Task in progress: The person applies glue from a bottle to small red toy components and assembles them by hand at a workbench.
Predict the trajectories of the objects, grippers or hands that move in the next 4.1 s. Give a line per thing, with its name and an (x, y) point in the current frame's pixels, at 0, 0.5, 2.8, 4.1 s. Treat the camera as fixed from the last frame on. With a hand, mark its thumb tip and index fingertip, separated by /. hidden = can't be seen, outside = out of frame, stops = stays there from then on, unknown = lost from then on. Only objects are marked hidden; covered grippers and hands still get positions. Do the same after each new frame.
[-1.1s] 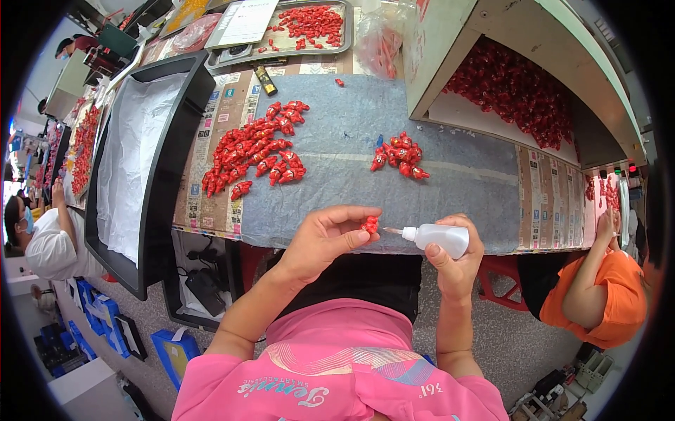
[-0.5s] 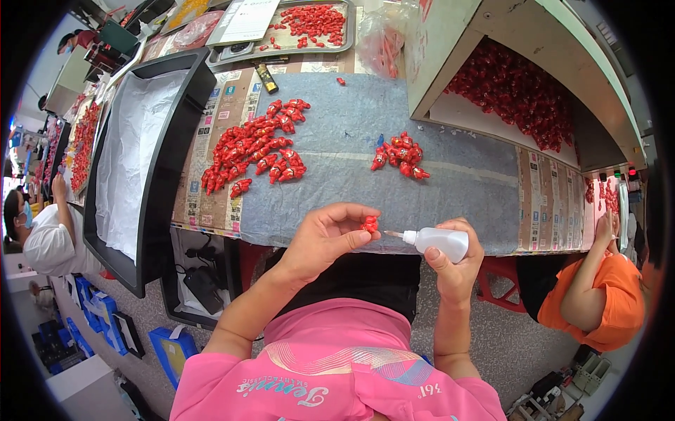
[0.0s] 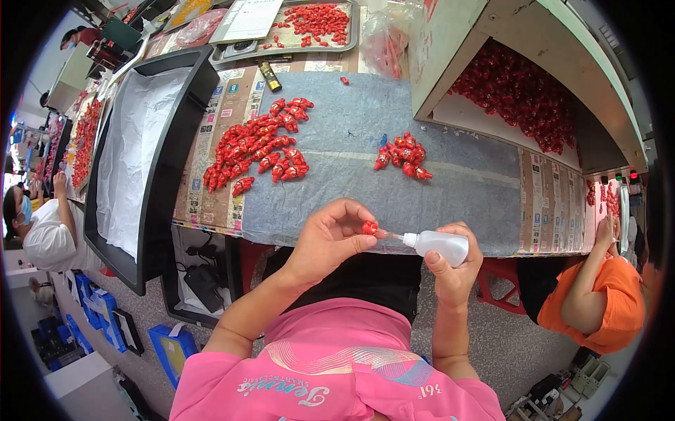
white glue bottle: (439, 246) (439, 248) (440, 247) (406, 198)
left hand: (373, 240)/(371, 223) (376, 244)/(364, 224) (375, 243)/(369, 223) (363, 249)/(357, 230)
right hand: (427, 255)/(440, 233) (428, 257)/(439, 234) (431, 254)/(441, 233) (457, 109)/(455, 101)

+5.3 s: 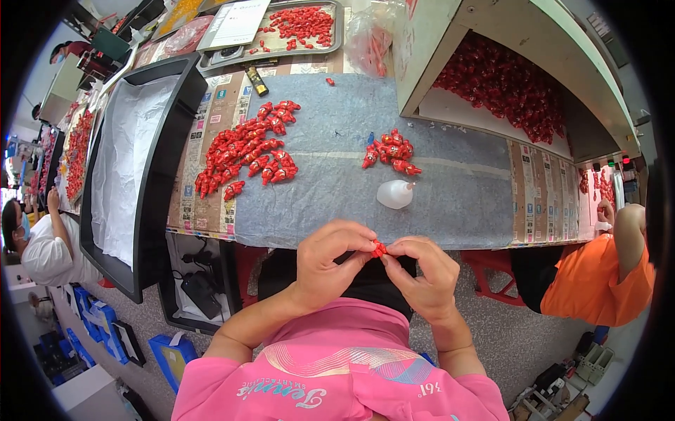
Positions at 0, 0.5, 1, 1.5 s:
red toy figure piece: (378, 248) (378, 249) (359, 248) (344, 249)
left hand: (370, 252)/(371, 246) (371, 255)/(367, 250) (359, 261)/(354, 245) (348, 260)/(339, 245)
right hand: (389, 255)/(397, 247) (390, 255)/(399, 245) (384, 114)/(381, 107) (394, 107)/(390, 98)

